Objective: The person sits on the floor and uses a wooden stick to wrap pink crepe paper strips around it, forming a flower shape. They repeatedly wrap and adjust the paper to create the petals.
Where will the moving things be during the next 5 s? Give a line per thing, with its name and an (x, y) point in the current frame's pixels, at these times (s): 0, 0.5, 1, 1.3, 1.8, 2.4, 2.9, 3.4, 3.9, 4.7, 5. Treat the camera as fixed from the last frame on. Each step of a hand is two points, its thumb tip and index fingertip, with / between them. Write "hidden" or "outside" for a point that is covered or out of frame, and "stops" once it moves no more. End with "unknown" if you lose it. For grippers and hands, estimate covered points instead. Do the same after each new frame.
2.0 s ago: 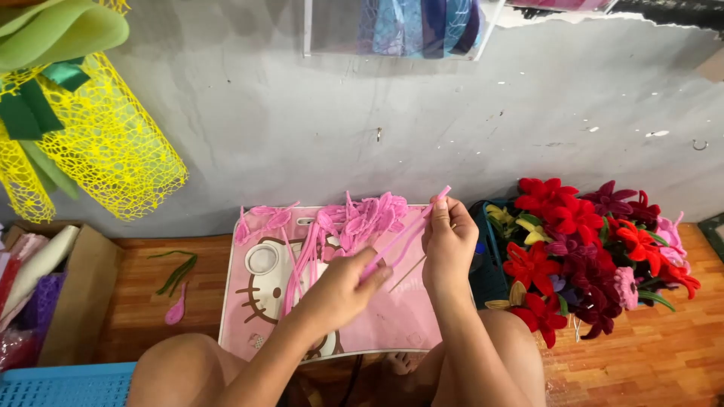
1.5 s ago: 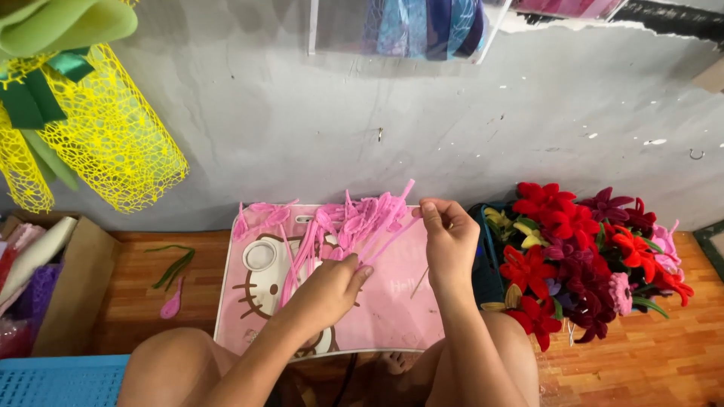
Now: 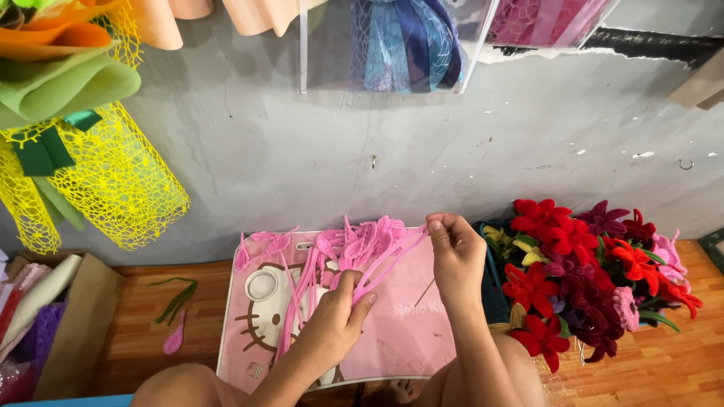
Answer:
pink pipe cleaner bunch: (379, 269) (396, 265) (381, 252) (401, 262) (338, 274) (330, 316) (335, 283) (338, 301) (349, 312) (340, 257) (360, 271)
left hand: (373, 295)/(367, 290) (374, 286)/(369, 288) (348, 275)/(350, 274) (373, 282)/(375, 290) (331, 287)/(339, 291) (326, 322)/(319, 327) (332, 297)/(326, 294) (346, 282)/(363, 323) (358, 304)/(363, 309) (326, 274)/(336, 267) (346, 288)/(353, 281)
right hand: (435, 222)/(427, 222) (460, 223)/(451, 227) (452, 218)/(447, 222) (469, 220)/(461, 221) (344, 288)/(332, 273) (333, 328)/(340, 335) (341, 294)/(347, 310) (353, 296)/(355, 300) (366, 299)/(366, 306) (447, 235)/(442, 232) (386, 250)/(391, 262)

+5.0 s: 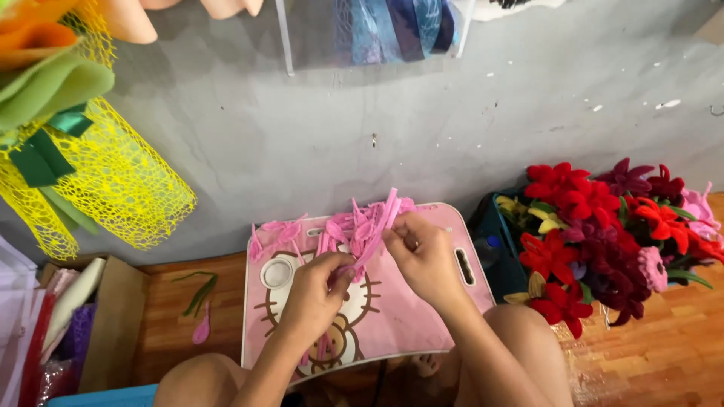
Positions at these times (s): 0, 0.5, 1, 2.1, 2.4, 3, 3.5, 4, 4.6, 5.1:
pink pipe cleaner bunch: (364, 256) (314, 243) (290, 237) (302, 242) (312, 244) (305, 241) (307, 241) (310, 242) (336, 257) (313, 246)
thin wooden stick: hidden hidden hidden (396, 210) (374, 218) (394, 217) (391, 222) (382, 217) (389, 200) (370, 214)
left hand: (353, 274)/(359, 267) (309, 243)/(312, 239) (288, 241)/(281, 227) (295, 245)/(297, 243) (309, 247)/(309, 244) (299, 242)/(299, 240) (302, 241)/(302, 240) (309, 243)/(308, 239) (329, 265)/(336, 262) (307, 253)/(311, 256)
right hand: (389, 232)/(394, 244) (377, 262)/(372, 277) (415, 228)/(406, 227) (414, 223)/(404, 222) (390, 223)/(390, 252) (401, 217)/(381, 233) (405, 229)/(391, 236) (401, 221)/(394, 236) (401, 217)/(397, 222) (384, 223)/(388, 245)

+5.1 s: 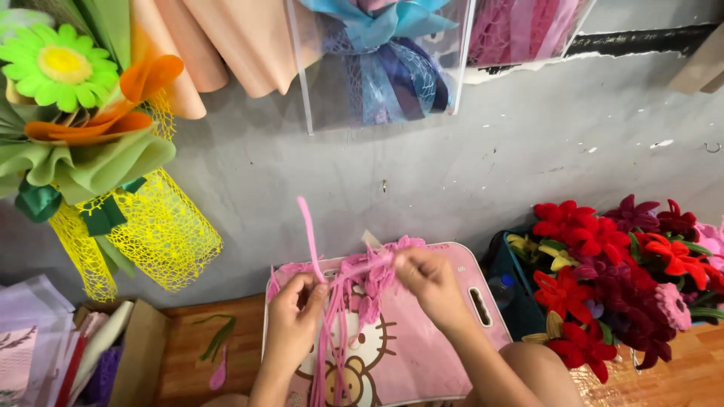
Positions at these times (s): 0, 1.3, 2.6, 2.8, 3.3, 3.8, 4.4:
pink pipe cleaner bunch: (331, 283) (342, 289) (318, 299) (327, 302) (345, 287) (340, 286) (329, 283)
thin wooden stick: (382, 251) (379, 264) (354, 295) (354, 292) (378, 268) (365, 298) (362, 308)
left hand: (326, 289)/(329, 292) (342, 291)/(346, 291) (340, 289)/(345, 296) (354, 296)/(361, 298) (349, 289)/(355, 285) (337, 287)/(343, 278) (326, 283)/(336, 274)
right hand: (396, 260)/(400, 280) (389, 274)/(401, 292) (367, 306)/(367, 315) (365, 306)/(360, 305) (388, 279)/(388, 297) (383, 304)/(398, 321) (375, 311)/(386, 327)

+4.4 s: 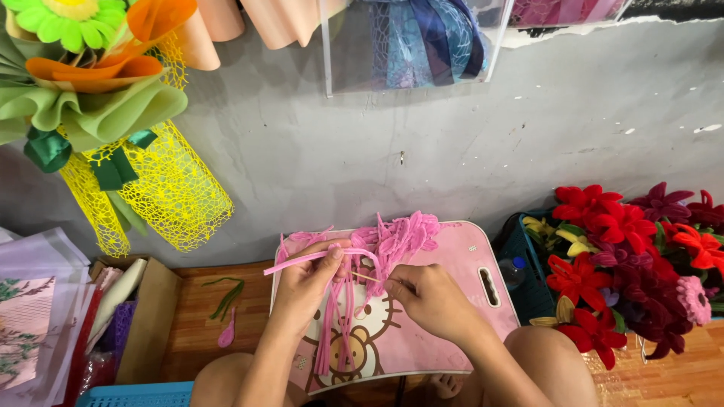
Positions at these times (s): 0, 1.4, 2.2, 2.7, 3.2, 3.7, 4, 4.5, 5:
pink pipe cleaner bunch: (342, 252) (357, 260) (363, 263) (374, 273) (388, 285) (362, 257) (378, 268) (380, 287) (396, 298)
thin wooden stick: (373, 279) (386, 275) (378, 298) (414, 297) (431, 308) (392, 250) (426, 243) (434, 249) (452, 313)
left hand: (339, 252)/(349, 244) (361, 257)/(361, 242) (372, 263)/(373, 260) (379, 273)/(387, 260) (391, 295)/(398, 284) (365, 261)/(369, 270) (383, 272)/(388, 284) (390, 285)/(392, 315) (400, 330)/(377, 355)
right hand: (387, 283)/(397, 300) (390, 275)/(382, 270) (386, 283)/(381, 278) (390, 284)/(388, 282) (404, 285)/(411, 296) (379, 285)/(367, 282) (391, 261)/(390, 271) (384, 273)/(385, 279) (382, 312)/(388, 312)

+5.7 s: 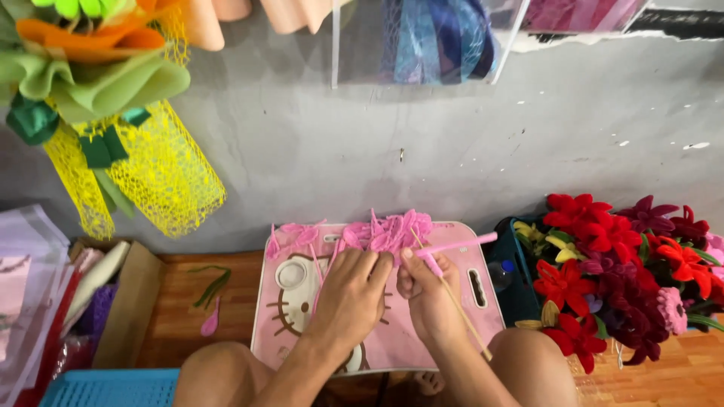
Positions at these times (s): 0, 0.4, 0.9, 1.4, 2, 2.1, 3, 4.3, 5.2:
pink pipe cleaner bunch: (413, 256) (390, 277) (384, 273) (365, 292) (376, 280) (369, 299) (371, 263) (362, 266) (358, 252)
thin wooden stick: (450, 293) (433, 320) (410, 354) (445, 371) (450, 362) (449, 364) hidden (372, 259) (372, 256)
left hand: (376, 277)/(388, 262) (356, 284)/(374, 276) (363, 286)/(378, 268) (366, 304)/(369, 306) (364, 292)/(368, 294) (369, 303)/(364, 309) (361, 273)/(369, 258) (360, 256)/(360, 270) (357, 266)/(356, 270)
right hand: (402, 251)/(405, 265) (440, 254)/(425, 245) (383, 281)/(384, 285) (366, 300)/(364, 299) (377, 289)/(380, 292) (371, 296)/(375, 297) (405, 259)/(408, 265) (391, 270)/(382, 269) (386, 267)/(380, 282)

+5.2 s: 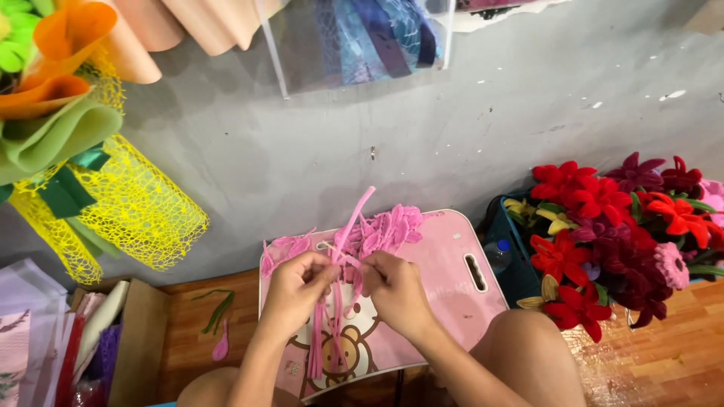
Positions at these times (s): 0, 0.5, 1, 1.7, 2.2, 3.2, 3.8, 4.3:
pink pipe cleaner bunch: (337, 257) (374, 331) (342, 261) (326, 258) (353, 278) (366, 322) (376, 323) (377, 288)
thin wooden stick: (351, 259) (355, 265) (359, 272) (351, 270) (344, 268) (353, 334) (362, 331) (365, 285)
left hand: (338, 271)/(338, 275) (367, 333)/(364, 337) (339, 263)/(345, 258) (326, 257)/(331, 248) (357, 284)/(365, 278) (364, 302)/(368, 295) (366, 313)/(370, 317) (356, 291)/(372, 290)
right hand: (367, 267)/(363, 283) (403, 332)/(383, 347) (357, 278)/(361, 291) (356, 277)/(353, 273) (360, 284)/(359, 299) (374, 335)/(379, 339) (387, 339)/(375, 336) (384, 293)/(381, 306)

